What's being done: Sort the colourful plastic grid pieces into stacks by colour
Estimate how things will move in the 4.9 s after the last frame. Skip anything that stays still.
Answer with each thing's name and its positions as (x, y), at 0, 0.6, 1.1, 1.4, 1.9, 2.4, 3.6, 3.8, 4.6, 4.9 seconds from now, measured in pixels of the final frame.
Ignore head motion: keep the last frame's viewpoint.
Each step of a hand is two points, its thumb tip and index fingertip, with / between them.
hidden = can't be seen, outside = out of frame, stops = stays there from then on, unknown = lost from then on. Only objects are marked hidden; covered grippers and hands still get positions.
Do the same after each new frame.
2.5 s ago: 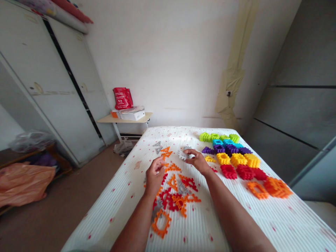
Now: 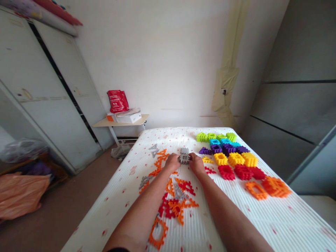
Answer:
grey triangle grid piece: (154, 150) (154, 150) (154, 148) (151, 155) (153, 163) (170, 173) (166, 172) (166, 172) (164, 173) (173, 176)
grey triangle grid piece: (178, 191) (178, 191) (178, 191) (178, 191) (182, 193) (184, 185) (184, 170) (184, 170) stops
left hand: (179, 163)/(181, 159) (165, 155)/(168, 149) (155, 152)/(155, 149) (150, 159)/(152, 157) (153, 166)/(153, 164) (168, 177)/(173, 174) (167, 175)/(171, 170) (166, 175)/(171, 170) (165, 175)/(171, 170) (174, 182)/(180, 178)
right hand: (192, 161)/(188, 155) (194, 157)/(189, 151) (187, 170)/(181, 167) (190, 201)/(184, 201) (191, 199)/(187, 200) (194, 187)/(190, 188) (192, 168)/(190, 170) (191, 170)/(190, 172) stops

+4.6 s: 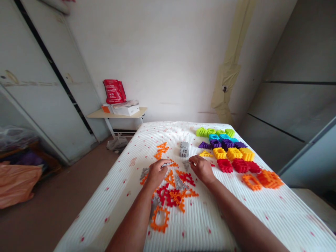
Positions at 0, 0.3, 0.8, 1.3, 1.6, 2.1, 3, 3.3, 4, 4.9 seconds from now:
grey triangle grid piece: (167, 165) (175, 168) (174, 169) (173, 168) (173, 164) (172, 163) (170, 164) (176, 164) (179, 165) (180, 164)
grey triangle grid piece: (187, 165) (186, 164) (182, 164) (180, 166) (179, 164) (176, 162) (182, 163) stops
left hand: (166, 167)/(172, 162) (174, 173)/(180, 170) (171, 172)/(178, 170) (173, 170)/(176, 169) (170, 166)/(171, 162) (170, 163)/(169, 167) (169, 165)/(173, 163) (171, 171)/(176, 162) (171, 173)/(177, 165) (173, 174)/(178, 165)
right hand: (192, 164)/(188, 164) (193, 165)/(189, 165) (189, 166)/(187, 168) (183, 168)/(179, 166) (184, 164)/(183, 165) (179, 172)/(176, 173) (189, 163)/(188, 165) (189, 164)/(186, 166) (188, 166)/(185, 168) (187, 166)/(186, 168)

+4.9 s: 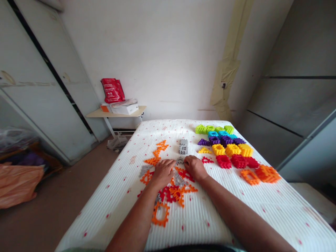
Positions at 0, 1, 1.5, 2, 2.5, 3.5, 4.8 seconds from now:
grey triangle grid piece: (178, 180) (178, 180) (179, 180) (182, 164) (182, 163) (179, 161) (180, 161)
right hand: (187, 163)/(185, 165) (187, 187)/(186, 189) (185, 184)/(185, 187) (189, 167)/(190, 168) (188, 165)/(189, 167) (187, 161)/(184, 162) (186, 162)/(184, 160)

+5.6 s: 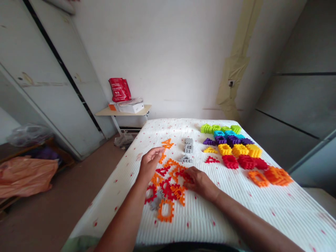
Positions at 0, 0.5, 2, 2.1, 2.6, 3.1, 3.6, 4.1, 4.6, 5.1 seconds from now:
red triangle grid piece: (186, 176) (176, 171) (206, 176) (206, 177) (211, 172) (208, 172) (208, 172) (207, 171) (207, 171) (213, 159)
orange square grid piece: (166, 210) (154, 201) (153, 190) stops
left hand: (162, 154)/(164, 150) (156, 209)/(156, 182) (128, 171)/(128, 170) (126, 169)/(126, 170) (126, 167)/(124, 168) (126, 169)/(124, 168) (126, 169)/(124, 169) (177, 178)/(179, 176) (199, 172)/(198, 175) (208, 160)/(206, 162)
right hand: (187, 184)/(186, 180) (178, 176)/(179, 176) (208, 178)/(211, 175) (207, 182)/(208, 177) (218, 172)/(215, 175) (205, 174)/(212, 171) (217, 177)/(214, 175) (214, 178)/(215, 178) (227, 181)/(230, 187) (226, 181)/(229, 186)

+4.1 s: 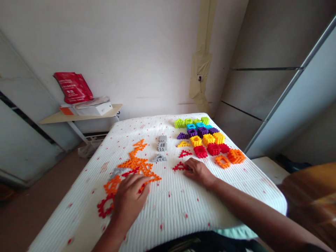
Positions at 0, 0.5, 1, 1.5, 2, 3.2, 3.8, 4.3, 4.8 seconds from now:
red triangle grid piece: (180, 167) (180, 167) (184, 154) stops
left hand: (146, 184)/(150, 181) (173, 169)/(173, 172) (181, 155)/(180, 158) (181, 156)/(180, 158) (180, 157)/(180, 157) (178, 157)/(179, 158) (178, 158)/(178, 159) (178, 157)/(178, 157) (157, 166)/(159, 168)
right hand: (187, 172)/(188, 172) (198, 172)/(201, 177) (197, 172)/(200, 176) (197, 172)/(200, 176) (197, 172)/(200, 176) (191, 164)/(184, 158) (187, 161)/(183, 156) (188, 160)/(183, 157) (188, 165)/(181, 158)

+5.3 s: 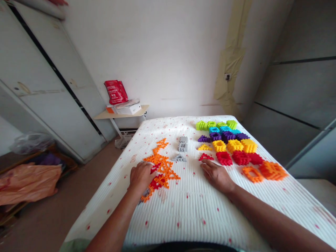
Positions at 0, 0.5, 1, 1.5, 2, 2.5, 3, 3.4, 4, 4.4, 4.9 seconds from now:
red triangle grid piece: (153, 170) (152, 164) (194, 162) (198, 170) (198, 165) (198, 168) (196, 160) (205, 156) stops
left hand: (154, 171)/(151, 170) (151, 163)/(153, 165) (192, 162)/(192, 164) (193, 165)/(193, 171) (193, 168)/(193, 163) (190, 172)/(192, 172) (189, 164)/(190, 166) (198, 157)/(198, 159) (199, 158)/(199, 160) (199, 159)/(199, 160) (160, 169)/(162, 171)
right hand: (205, 170)/(200, 168) (204, 170)/(203, 174) (201, 172)/(199, 168) (208, 167)/(202, 164) (206, 171)/(205, 174) (207, 171)/(207, 174) (209, 173)/(210, 177) (209, 180)/(210, 183) stops

